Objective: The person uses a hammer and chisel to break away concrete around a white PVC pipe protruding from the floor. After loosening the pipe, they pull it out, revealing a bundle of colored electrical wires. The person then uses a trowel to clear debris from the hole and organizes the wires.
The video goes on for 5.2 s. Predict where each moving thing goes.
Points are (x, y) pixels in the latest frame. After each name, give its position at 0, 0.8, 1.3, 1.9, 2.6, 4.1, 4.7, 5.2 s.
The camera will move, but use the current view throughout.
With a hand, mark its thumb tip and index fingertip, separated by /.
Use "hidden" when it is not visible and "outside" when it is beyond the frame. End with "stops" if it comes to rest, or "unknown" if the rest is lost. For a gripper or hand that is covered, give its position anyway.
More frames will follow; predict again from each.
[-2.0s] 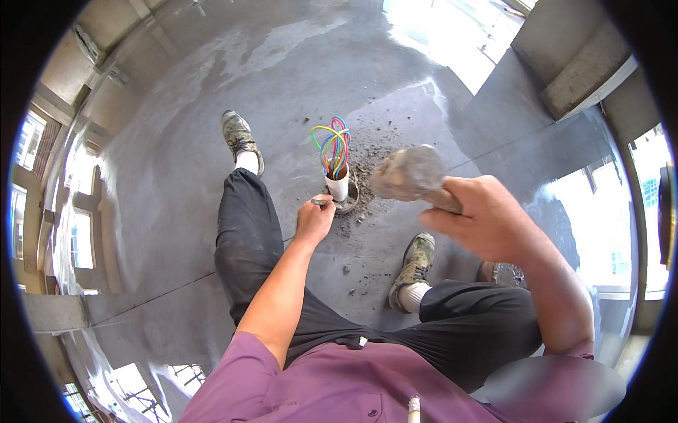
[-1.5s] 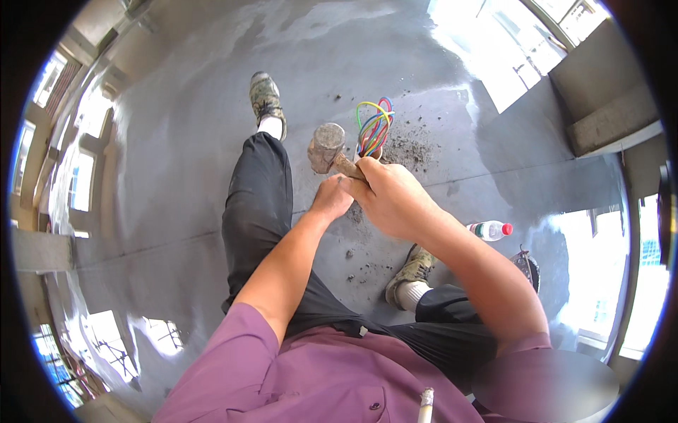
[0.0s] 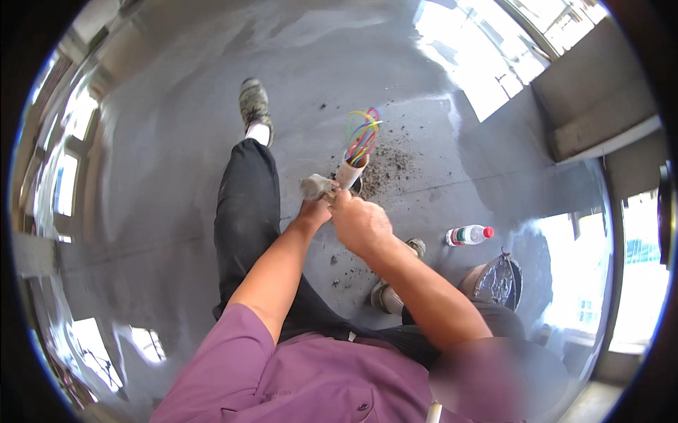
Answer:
wooden-handled club hammer: (322, 191) (297, 200) (306, 201) (304, 206) (306, 216) (318, 193) (300, 205) (301, 204)
left hand: (332, 190)/(333, 188) (330, 198)/(329, 191) (331, 198)/(329, 191) (333, 201)/(330, 193) (319, 188)/(318, 193) (333, 195)/(332, 196) (327, 199)/(327, 194) (324, 195)/(323, 193)
right hand: (332, 213)/(342, 204) (322, 222)/(327, 214) (325, 221)/(334, 215) (329, 227)/(336, 215) (316, 235)/(328, 232) (325, 217)/(338, 200) (323, 228)/(336, 219) (318, 230)/(328, 221)

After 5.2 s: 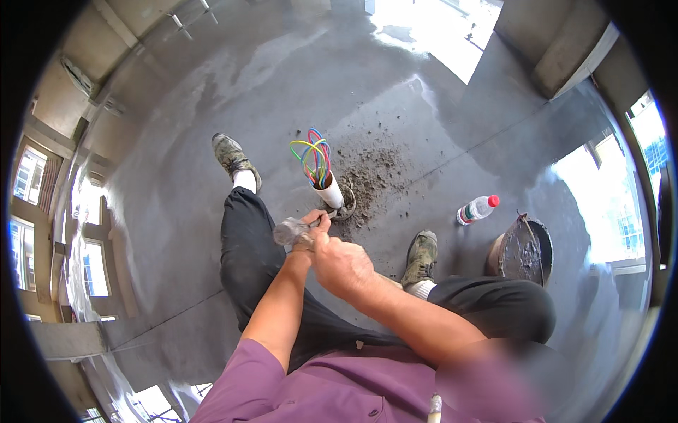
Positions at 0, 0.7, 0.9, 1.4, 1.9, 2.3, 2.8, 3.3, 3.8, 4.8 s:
wooden-handled club hammer: (297, 235) (292, 235) (303, 227) (287, 243) (298, 236) (289, 241) (299, 236) (337, 196) (449, 192) (382, 151)
metal chisel: (320, 220) (321, 220) (327, 217) (323, 219) (325, 219) (324, 219) (328, 218) (329, 223) (337, 218) (350, 181)
left hand: (327, 216)/(326, 214) (331, 216)/(330, 214) (330, 218)/(330, 216) (330, 217)/(331, 216) (330, 217)/(331, 215) (330, 218)/(331, 215) (325, 219)/(326, 215) (335, 217)/(339, 218) (347, 213)/(345, 210) (353, 177)/(347, 187)
right hand: (319, 253)/(326, 243) (324, 249)/(326, 243) (331, 247)/(333, 240) (321, 255)/(324, 247) (323, 255)/(325, 241) (322, 251)/(325, 239) (326, 250)/(331, 246) (352, 216)/(368, 213) (461, 209)/(475, 210) (385, 172)/(400, 177)

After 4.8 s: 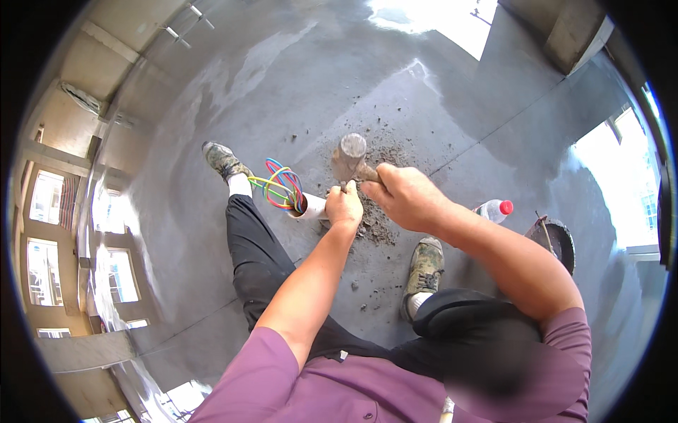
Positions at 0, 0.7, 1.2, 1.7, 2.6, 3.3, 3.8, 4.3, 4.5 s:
wooden-handled club hammer: (358, 165) (353, 180) (412, 170) (389, 193) (317, 233) (304, 235) (313, 230) (323, 228) (318, 238)
metal chisel: (344, 187) (339, 219) (335, 245) (327, 229) hidden hidden hidden hidden hidden
left hand: (346, 183)/(343, 193) (356, 186)/(353, 196) (341, 238)/(339, 236) (334, 224)/(333, 223) (344, 217)/(341, 211) (344, 221)/(341, 215) stops
right hand: (362, 189)/(383, 191) (364, 197)/(385, 198) (420, 190)/(440, 194) (400, 225)/(424, 220) (330, 249)/(351, 239) (324, 246)/(345, 237) (324, 247)/(344, 235) (332, 244)/(353, 234) (328, 248)/(348, 237)

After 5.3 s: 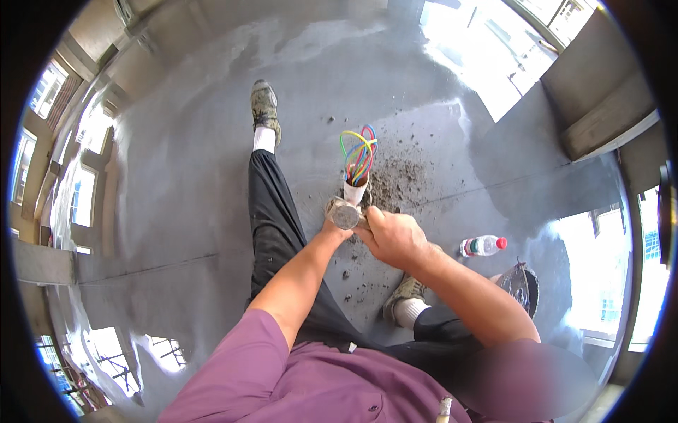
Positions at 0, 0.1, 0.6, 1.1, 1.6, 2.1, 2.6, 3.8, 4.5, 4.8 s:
wooden-handled club hammer: (349, 217) (361, 212) (452, 233) (428, 255) (442, 255) (442, 255) (441, 257) (443, 261) (454, 221) (406, 195)
metal chisel: hidden hidden (361, 211) (376, 201) (335, 216) (362, 218) (338, 209) (363, 217) (371, 210) (375, 207)
left hand: (361, 212)/(362, 211) (368, 211)/(367, 211) (367, 209)/(362, 214) (383, 203)/(371, 214) (337, 210)/(339, 215) (357, 212)/(365, 216) (347, 201)/(347, 209) (369, 213)/(365, 214) (382, 207)/(372, 213) (388, 202)/(379, 209)
right hand: (364, 227)/(383, 224) (373, 226)/(391, 224) (460, 247)/(474, 244) (432, 267)/(443, 273) (443, 266)/(448, 279) (442, 267)/(448, 281) (442, 268)/(449, 283) (443, 271)/(449, 285) (459, 240)/(472, 245) (422, 217)/(435, 215)

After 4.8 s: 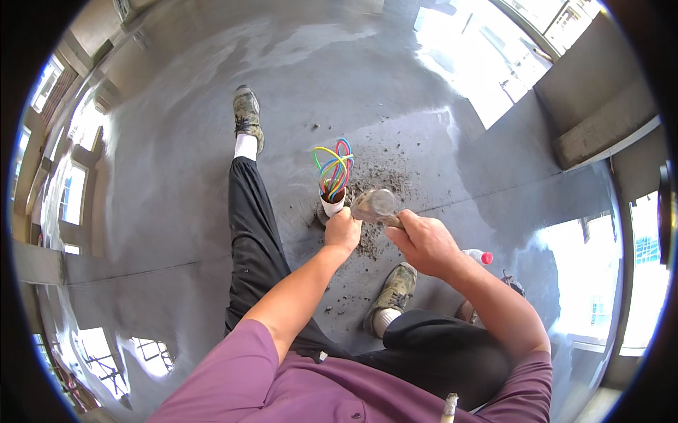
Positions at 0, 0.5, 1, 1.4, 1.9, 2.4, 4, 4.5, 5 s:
wooden-handled club hammer: (380, 210) (401, 191) (380, 209) (381, 204) (372, 213) (369, 216) (377, 211) (413, 225) (419, 244)
metal chisel: (351, 218) (357, 214) (354, 213) (354, 215) (352, 212) (352, 214) hidden hidden (331, 215)
left hand: (365, 213)/(356, 219) (363, 209)/(356, 219) (359, 213)/(352, 221) (359, 215)/(353, 223) (359, 216)/(353, 223) (360, 217)/(355, 222) (358, 216)/(352, 221) (351, 225)/(319, 200) (346, 212)/(334, 202)
right hand: (396, 234)/(411, 231) (399, 219)/(412, 221) (383, 229)/(399, 228) (387, 229)/(402, 230) (381, 234)/(397, 231) (383, 232)/(398, 231) (380, 232)/(396, 230) (411, 240)/(423, 246) (416, 256)/(428, 265)

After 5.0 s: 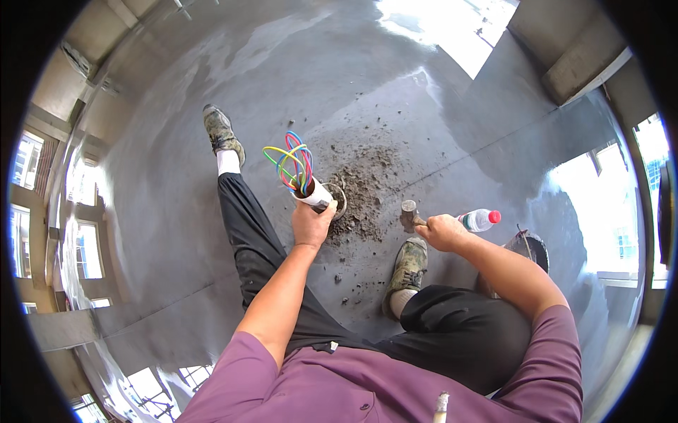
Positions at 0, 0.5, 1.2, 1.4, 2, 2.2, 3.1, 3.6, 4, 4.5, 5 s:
wooden-handled club hammer: (411, 218) (439, 232) (441, 236) (442, 237) (425, 251) stops
metal chisel: (320, 208) (316, 195) (323, 208) (323, 209) (325, 200) (324, 193) (364, 169) (380, 208) (375, 201) (364, 191) (347, 205)
white PVC pipe with colored wires: (316, 195) (299, 179) (310, 196) (308, 196) (304, 184) (300, 182) (298, 179) (300, 180) (303, 178) (296, 181) (294, 185)
left hand: (334, 201)/(320, 194) (320, 190)/(310, 185) (327, 210)/(316, 185) (323, 213)/(320, 193) (316, 196)/(316, 184) (313, 195)/(312, 184) (309, 187)/(307, 174) (309, 186)/(307, 175) (313, 186)/(310, 174) (307, 190)/(304, 179) (304, 194)/(302, 181)
right hand: (417, 228)/(434, 234) (436, 241)/(445, 253) (442, 257)/(456, 256) (450, 262)/(461, 260) (323, 212)/(332, 202) (322, 200)/(331, 200) (369, 168)/(368, 168) (376, 222)/(374, 224) (365, 212)/(363, 223) (358, 209)/(359, 218) (349, 226)/(355, 234)

